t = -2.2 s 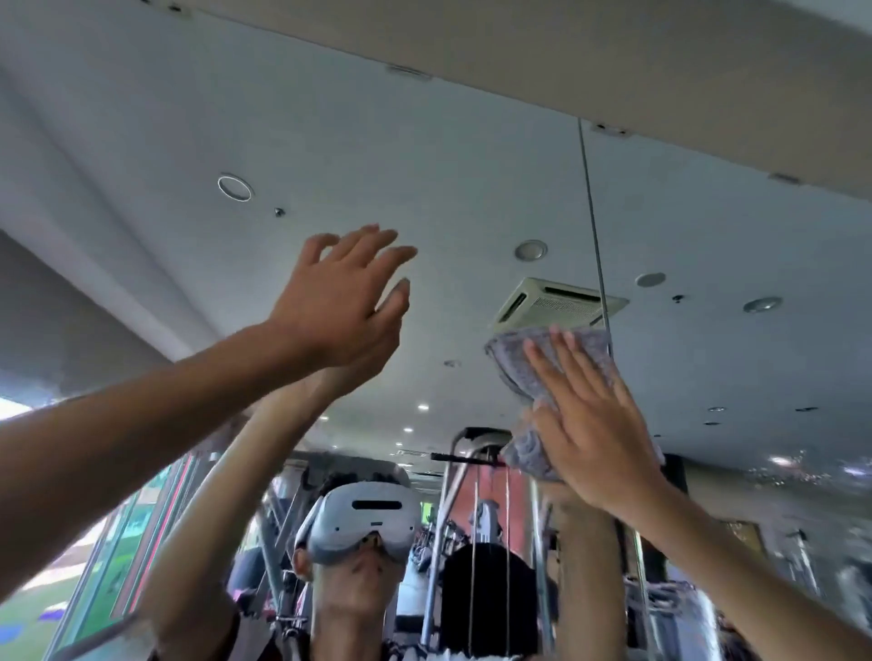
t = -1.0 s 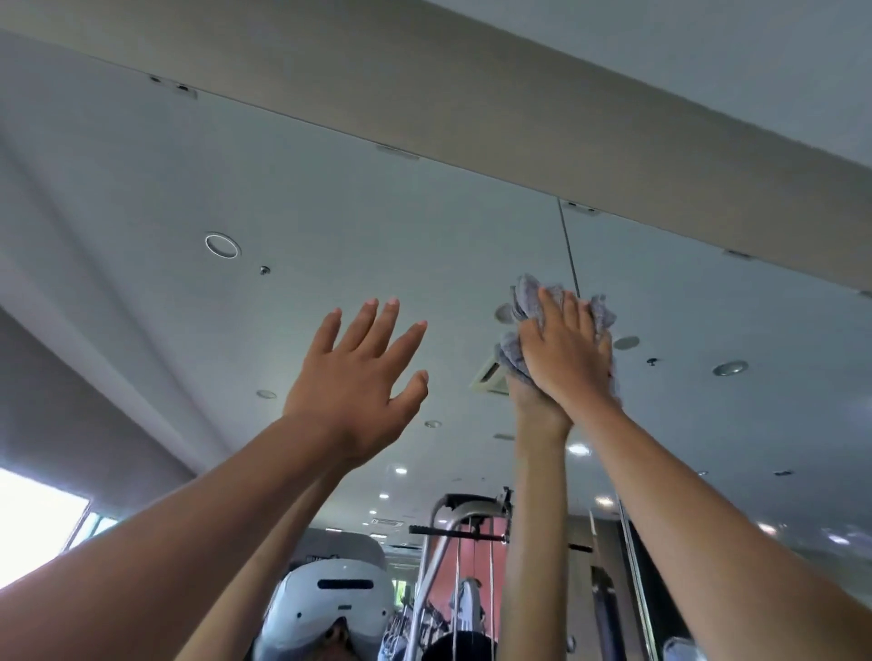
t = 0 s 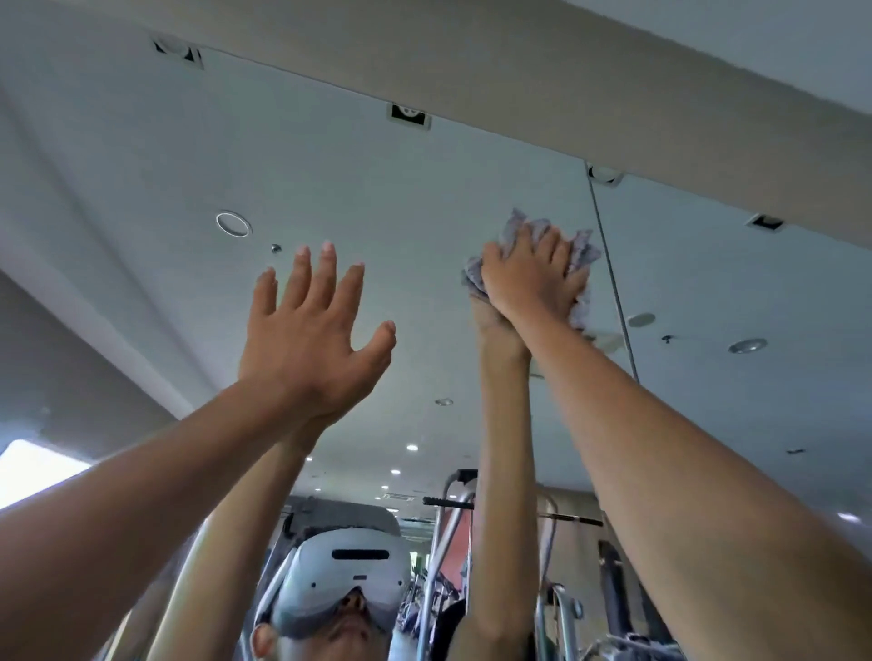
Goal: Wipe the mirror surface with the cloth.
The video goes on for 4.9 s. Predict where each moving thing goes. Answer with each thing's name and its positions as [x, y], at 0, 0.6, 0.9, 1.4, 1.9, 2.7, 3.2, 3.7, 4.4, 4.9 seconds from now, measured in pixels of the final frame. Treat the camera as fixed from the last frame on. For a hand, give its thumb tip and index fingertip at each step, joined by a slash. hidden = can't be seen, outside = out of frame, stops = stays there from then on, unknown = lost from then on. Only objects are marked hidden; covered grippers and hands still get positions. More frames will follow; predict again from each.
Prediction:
gray cleaning cloth: [534, 259] [420, 234] [374, 270] [334, 271] [249, 238] [269, 203] [179, 202] [96, 179] [146, 176] [155, 159]
left hand: [388, 321]/[354, 253] [201, 316]/[236, 254] [195, 314]/[233, 250] [199, 316]/[236, 253] [72, 328]/[156, 276] [1, 269]/[29, 192] outside outside outside outside
right hand: [498, 246]/[524, 221] [382, 224]/[405, 192] [370, 282]/[356, 235] [326, 287]/[311, 241] [234, 254]/[229, 207] [227, 200]/[260, 167] [142, 207]/[150, 164] [46, 187]/[75, 149] [116, 174]/[139, 136] [107, 149]/[154, 122]

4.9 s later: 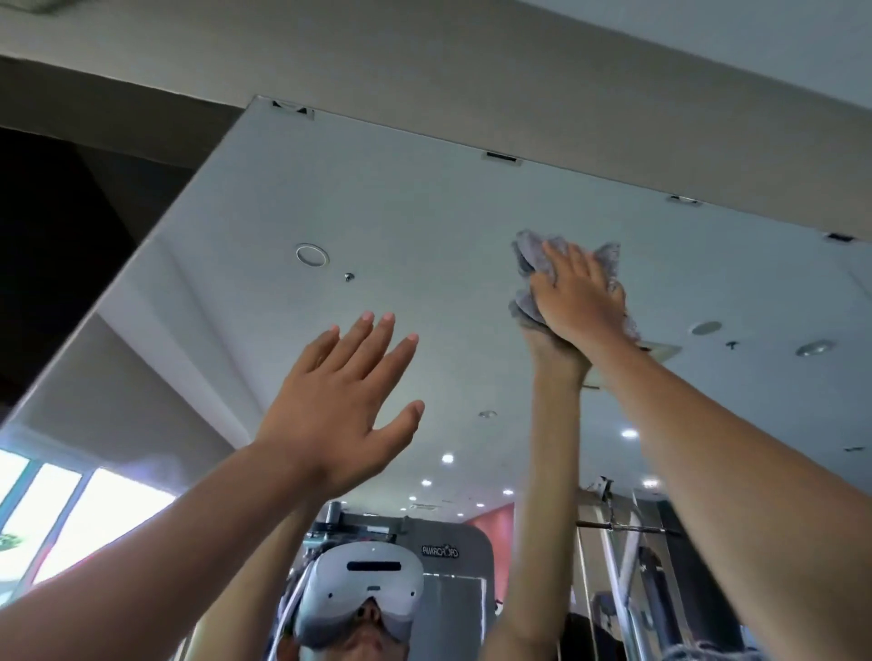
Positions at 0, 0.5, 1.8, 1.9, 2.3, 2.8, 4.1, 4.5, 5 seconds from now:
gray cleaning cloth: [568, 275] [519, 265] [396, 288] [446, 256] [379, 274] [396, 260] [289, 258] [278, 268] [209, 242]
left hand: [419, 398]/[414, 323] [395, 392]/[402, 325] [299, 408]/[335, 365] [290, 408]/[326, 360] [242, 384]/[271, 316] [227, 393]/[257, 341] [172, 365]/[153, 280] [160, 367]/[145, 284] [121, 421]/[117, 331]
right hand: [540, 272]/[549, 241] [497, 264]/[500, 230] [397, 299]/[373, 256] [435, 251]/[430, 222] [377, 282]/[353, 243] [383, 263]/[374, 231] [278, 268]/[267, 226] [269, 286]/[247, 241] [191, 250]/[174, 214]

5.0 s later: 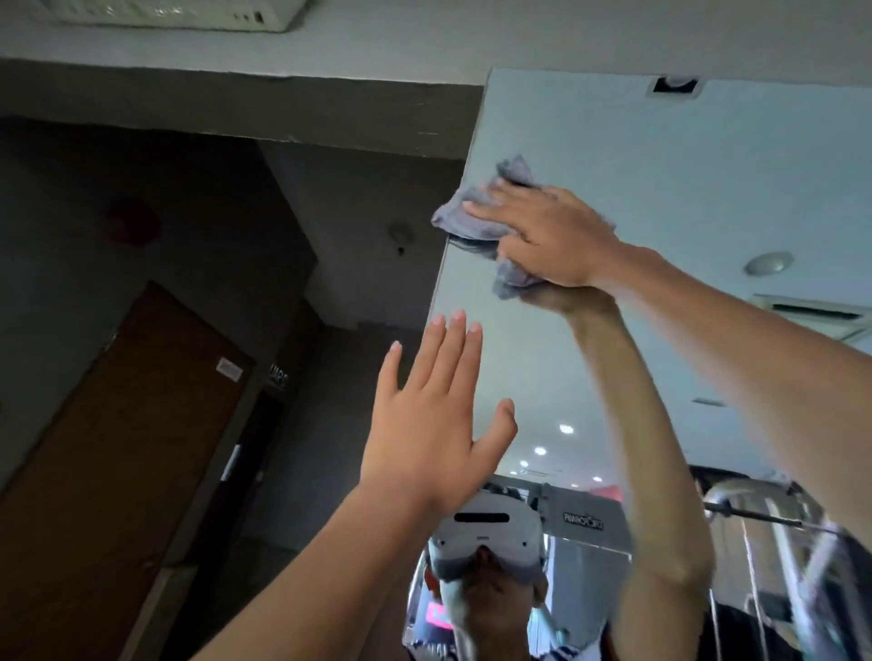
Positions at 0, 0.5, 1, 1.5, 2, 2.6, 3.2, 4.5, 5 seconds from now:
gray cleaning cloth: [504, 222] [479, 251] [519, 276] [565, 266] [627, 253] [729, 246] [818, 320] outside outside
left hand: [507, 390]/[475, 310] [495, 403]/[464, 327] [482, 435]/[454, 355] [480, 436]/[451, 359] [484, 436]/[451, 365] [597, 429]/[523, 352] [784, 453]/[694, 362] outside/[799, 405] outside
right hand: [498, 231]/[466, 198] [480, 263]/[438, 227] [521, 294]/[479, 252] [574, 287]/[537, 237] [613, 264]/[589, 221] [692, 252]/[684, 207] [813, 352]/[744, 288] outside outside

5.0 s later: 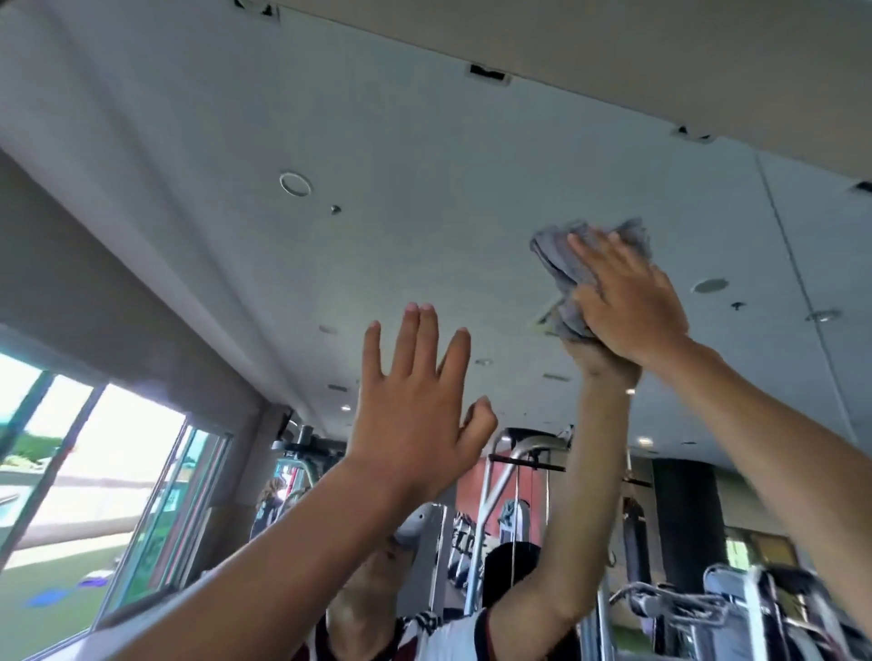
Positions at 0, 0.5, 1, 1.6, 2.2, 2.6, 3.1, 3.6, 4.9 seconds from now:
gray cleaning cloth: [591, 270] [630, 277] [646, 298] [682, 309] [691, 344] [775, 351] [735, 389] [635, 382] [440, 407]
left hand: [473, 398]/[444, 346] [475, 402]/[445, 339] [475, 405]/[447, 342] [543, 445]/[529, 369] [615, 440]/[587, 373] [616, 446]/[585, 379] [613, 484]/[590, 412] [509, 522]/[503, 441] [113, 467]/[116, 363]
right hand: [582, 280]/[577, 227] [613, 280]/[612, 234] [629, 304]/[621, 253] [651, 299]/[666, 259] [677, 350]/[662, 305] [759, 353]/[761, 312] [698, 404]/[700, 348] [604, 396]/[604, 335] [411, 447]/[407, 372]

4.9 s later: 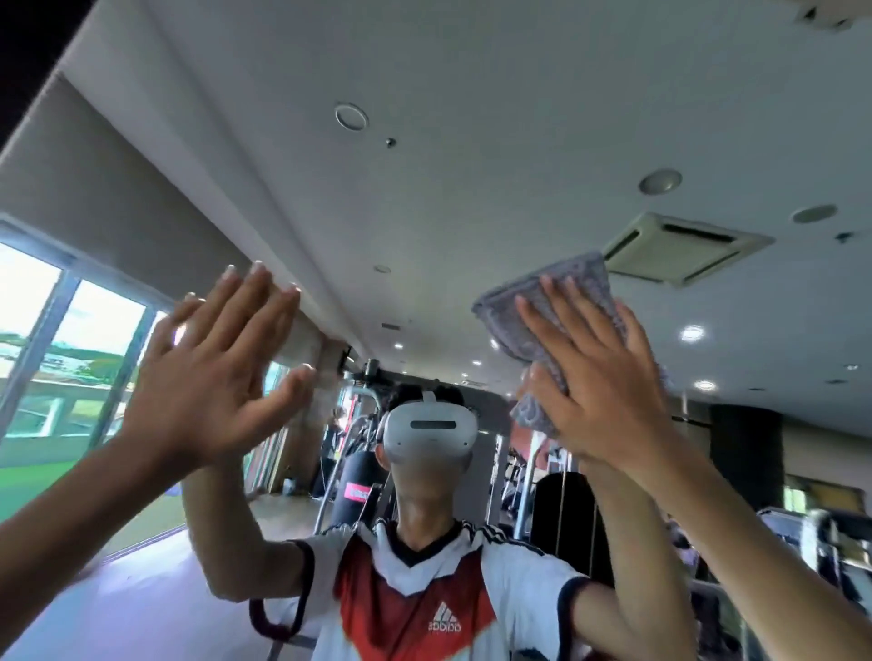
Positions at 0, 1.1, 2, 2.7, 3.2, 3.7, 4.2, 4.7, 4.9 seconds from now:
gray cleaning cloth: [559, 327] [381, 297] [157, 273] [153, 180] [100, 238] [62, 298] [30, 323] [107, 369] [160, 305]
left hand: [302, 367]/[287, 286] [209, 377]/[208, 310] [39, 349]/[45, 282] outside outside outside outside outside outside
right hand: [532, 362]/[526, 296] [360, 334]/[351, 274] [126, 324]/[123, 265] [120, 207]/[130, 152] [80, 280]/[60, 232] [37, 347]/[29, 293] [3, 367]/[1, 308] [100, 420]/[74, 360] [117, 337]/[139, 268]

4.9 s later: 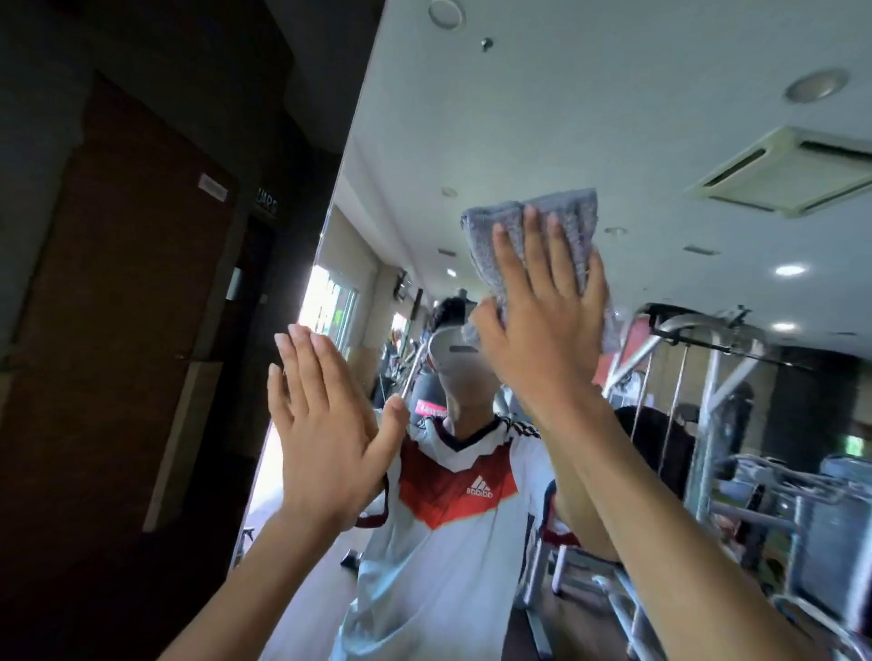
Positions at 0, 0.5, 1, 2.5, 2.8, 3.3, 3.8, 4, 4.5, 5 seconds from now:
gray cleaning cloth: [535, 262] [535, 290] [580, 306] [762, 329] [792, 399] [804, 441] [825, 493] outside outside outside
left hand: [396, 385]/[315, 332] [383, 408]/[322, 345] [384, 412]/[321, 349] [570, 447]/[534, 378] [583, 449]/[534, 378] [579, 448]/[534, 377] [571, 453]/[527, 384] [664, 467]/[604, 387] [810, 532]/[734, 452] outside/[866, 486]
right hand: [496, 291]/[508, 224] [481, 298]/[506, 235] [544, 324]/[560, 257] [714, 340]/[735, 272] [752, 430]/[751, 360] [772, 472]/[770, 403] [783, 522]/[793, 451] outside outside outside

